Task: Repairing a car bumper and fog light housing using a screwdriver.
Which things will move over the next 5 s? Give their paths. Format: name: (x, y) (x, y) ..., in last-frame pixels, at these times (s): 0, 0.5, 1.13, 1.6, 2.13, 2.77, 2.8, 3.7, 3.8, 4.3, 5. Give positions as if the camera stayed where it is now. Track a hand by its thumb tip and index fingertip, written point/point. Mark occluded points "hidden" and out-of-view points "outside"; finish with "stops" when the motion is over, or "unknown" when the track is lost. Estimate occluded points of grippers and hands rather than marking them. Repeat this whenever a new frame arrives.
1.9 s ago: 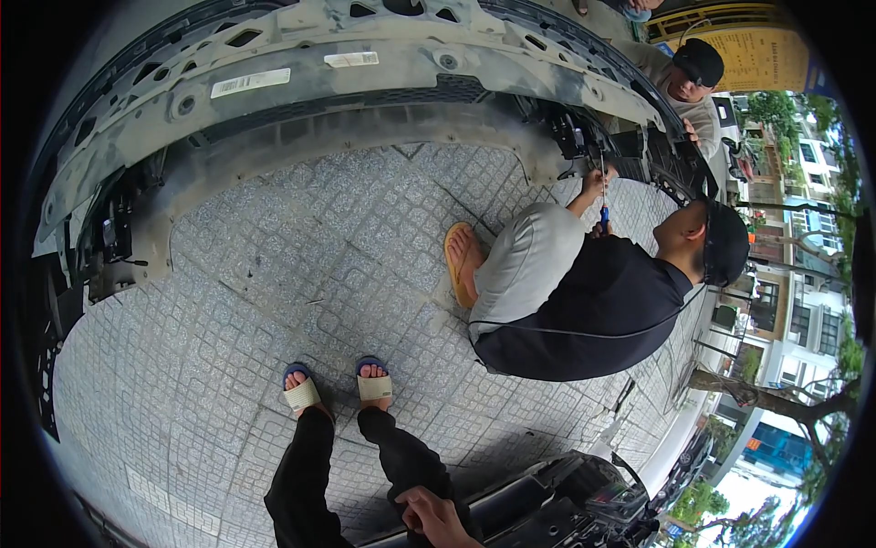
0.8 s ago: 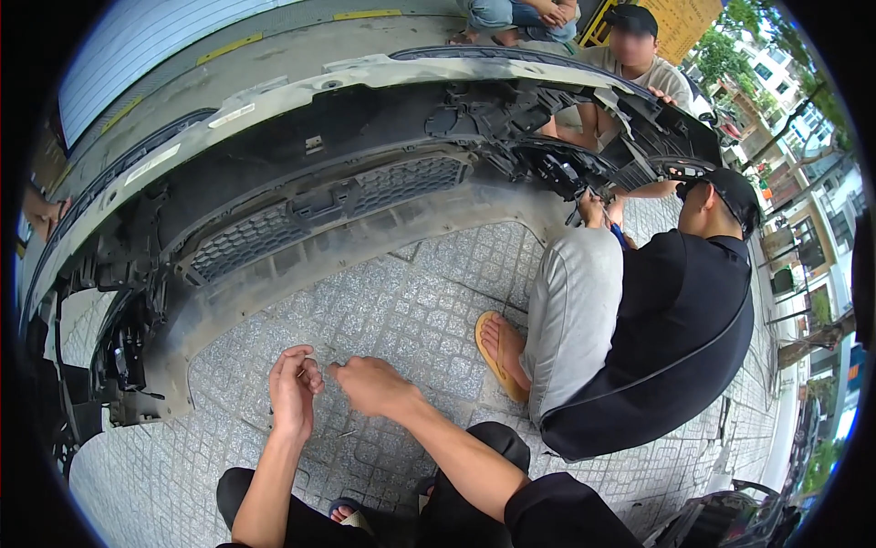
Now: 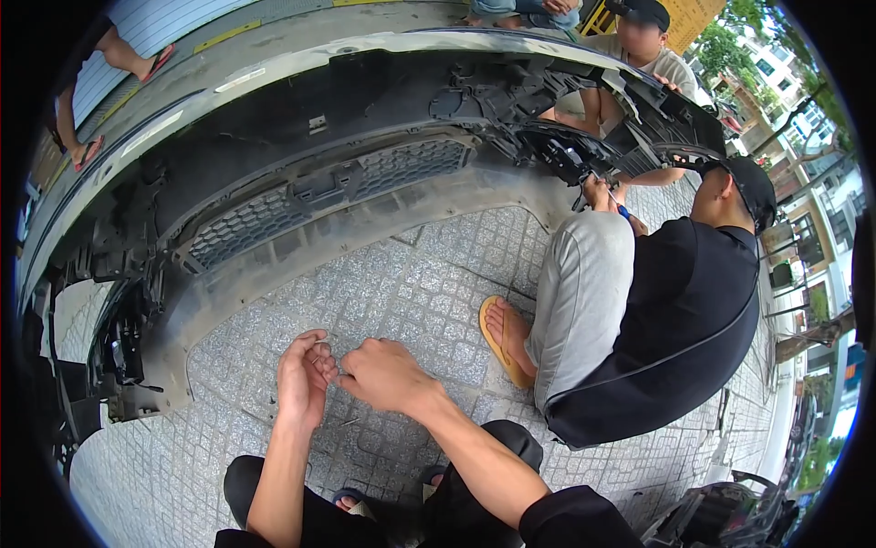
right hand: (351, 382)/(360, 374) (377, 384)/(362, 370) (357, 395)/(365, 386) (356, 373)/(352, 366) (367, 382)/(364, 360) (371, 380)/(354, 370) (369, 380)/(356, 370) (374, 387)/(354, 378) (371, 378)/(350, 368) (369, 365)/(345, 351) (362, 374)/(346, 364)

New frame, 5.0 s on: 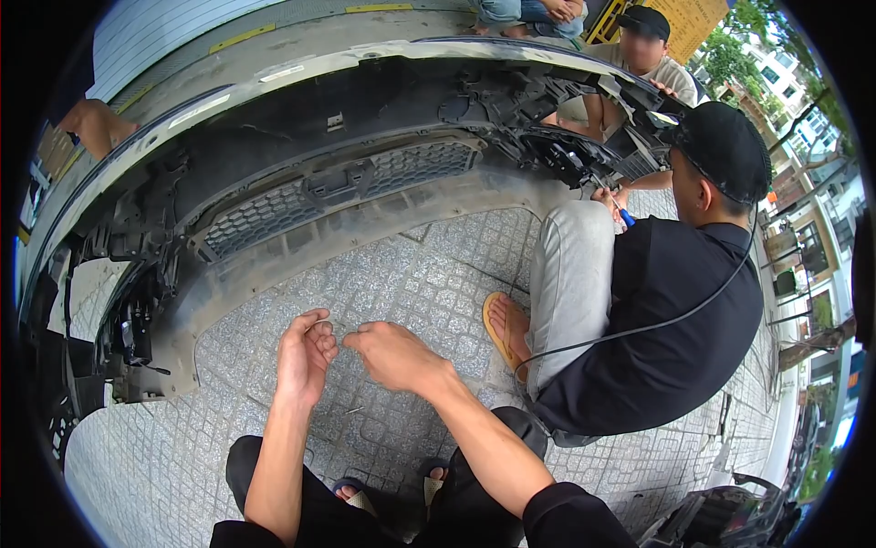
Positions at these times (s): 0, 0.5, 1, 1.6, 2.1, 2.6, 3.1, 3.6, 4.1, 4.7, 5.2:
right hand: (369, 356)/(354, 346) (362, 345)/(351, 340) (364, 373)/(365, 364) (376, 363)/(362, 358) (373, 362)/(358, 350) (372, 361)/(361, 350) (376, 359)/(370, 341) (384, 357)/(377, 338) (375, 373)/(370, 351) stops

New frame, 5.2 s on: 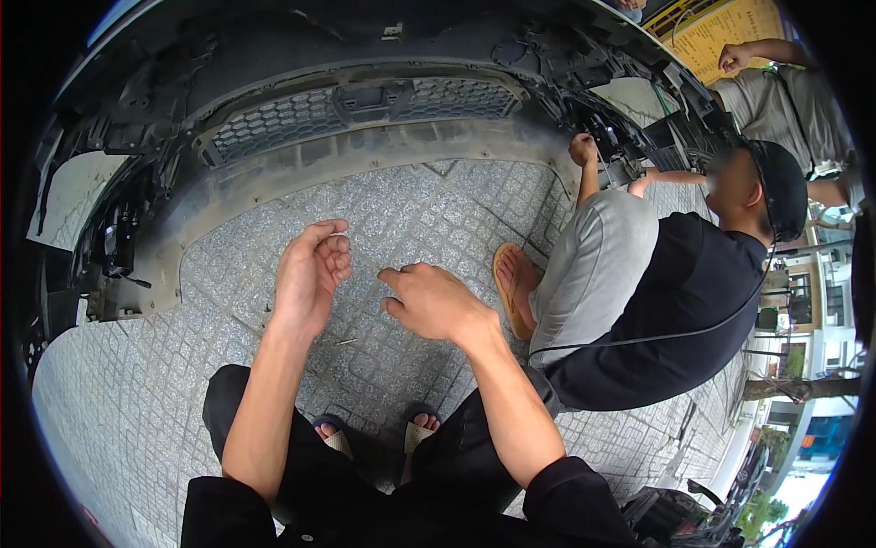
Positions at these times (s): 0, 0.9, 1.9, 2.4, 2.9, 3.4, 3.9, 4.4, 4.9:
small metal screw: (339, 234) (339, 236) (342, 233) (339, 233) (341, 231) (333, 231) (320, 235) (337, 231) (337, 228)
right hand: (392, 304)/(391, 280) (390, 310)/(387, 284) (393, 306)/(389, 283) (388, 307)/(386, 278) (390, 304)/(385, 277) (381, 303)/(373, 273) (380, 301)/(378, 270) (396, 298)/(396, 267) (398, 295)/(398, 267)

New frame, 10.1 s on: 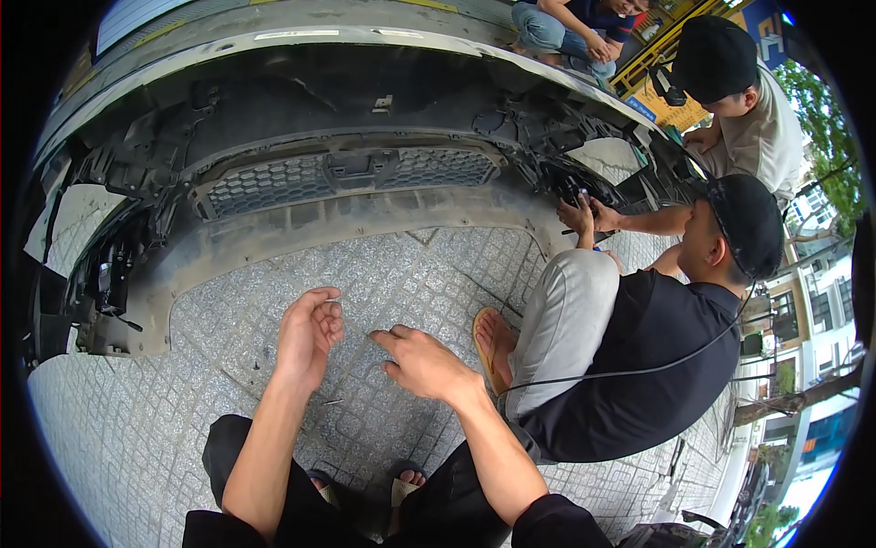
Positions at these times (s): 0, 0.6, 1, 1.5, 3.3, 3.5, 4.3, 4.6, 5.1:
blue-handled screwdriver: (585, 242) (585, 242) (585, 242) (585, 242) (585, 242) (585, 242) (585, 242) (585, 242) (515, 274)
small metal screw: (334, 300) (334, 301) (333, 301) (335, 300) (313, 281) (317, 279) (301, 330) (274, 337) (349, 329)
left hand: (322, 295)/(335, 295) (322, 295)/(334, 295) (322, 294)/(334, 294) (322, 294)/(335, 293) (306, 274)/(320, 273) (308, 272)/(321, 272) (294, 325)/(311, 328) (267, 326)/(286, 327) (337, 322)/(350, 326)
right hand: (393, 365)/(381, 337) (390, 364)/(379, 335) (389, 364)/(378, 336) (390, 363)/(377, 334) (411, 366)/(411, 341) (437, 347)/(437, 322) (538, 259)/(535, 265) (540, 265)/(536, 266) (513, 263)/(510, 262)

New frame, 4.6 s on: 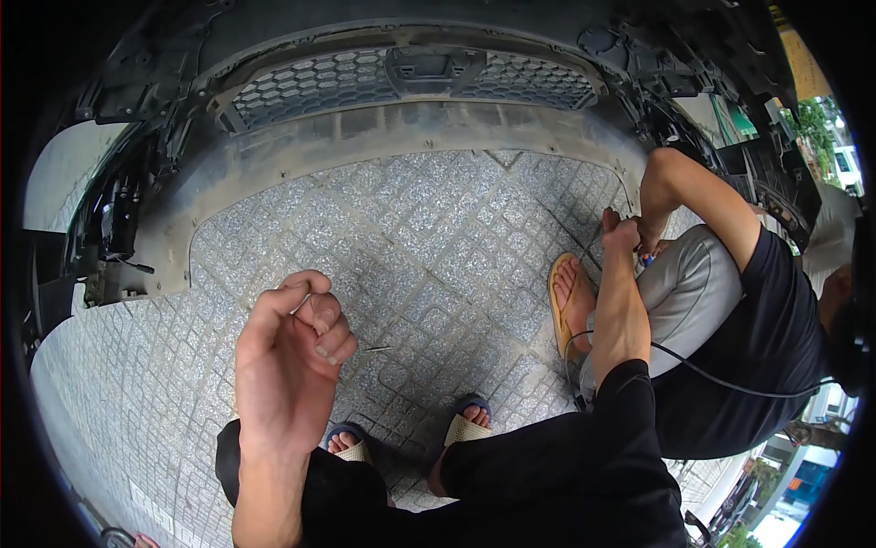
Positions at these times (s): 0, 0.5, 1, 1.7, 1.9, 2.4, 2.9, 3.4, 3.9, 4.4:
blue-handled screwdriver: (643, 256) (630, 227) (546, 154) (397, 347) (396, 331) (423, 312) (381, 321) (255, 293) (206, 269) (211, 286)
small metal screw: (302, 303) (419, 284) (420, 235) (478, 272) (457, 246) (403, 218) (348, 191) hidden hidden hidden
left hand: (291, 286)/(322, 286) (403, 273)/(421, 278) (415, 225)/(426, 228) (467, 290)/(467, 301) (453, 264)/(456, 274) (429, 210)/(439, 220) (372, 226)/(382, 231) (207, 215)/(212, 216) (183, 199)/(190, 195) (206, 173)/(214, 171)
right hand: (631, 213)/(625, 213) (604, 205)/(600, 203) (519, 189)/(505, 197) (505, 262)/(501, 266) (480, 245)/(476, 234) (433, 254)/(458, 203) (375, 340)/(375, 332) (300, 337)/(299, 318) (231, 320)/(236, 291) (223, 321)/(236, 314)

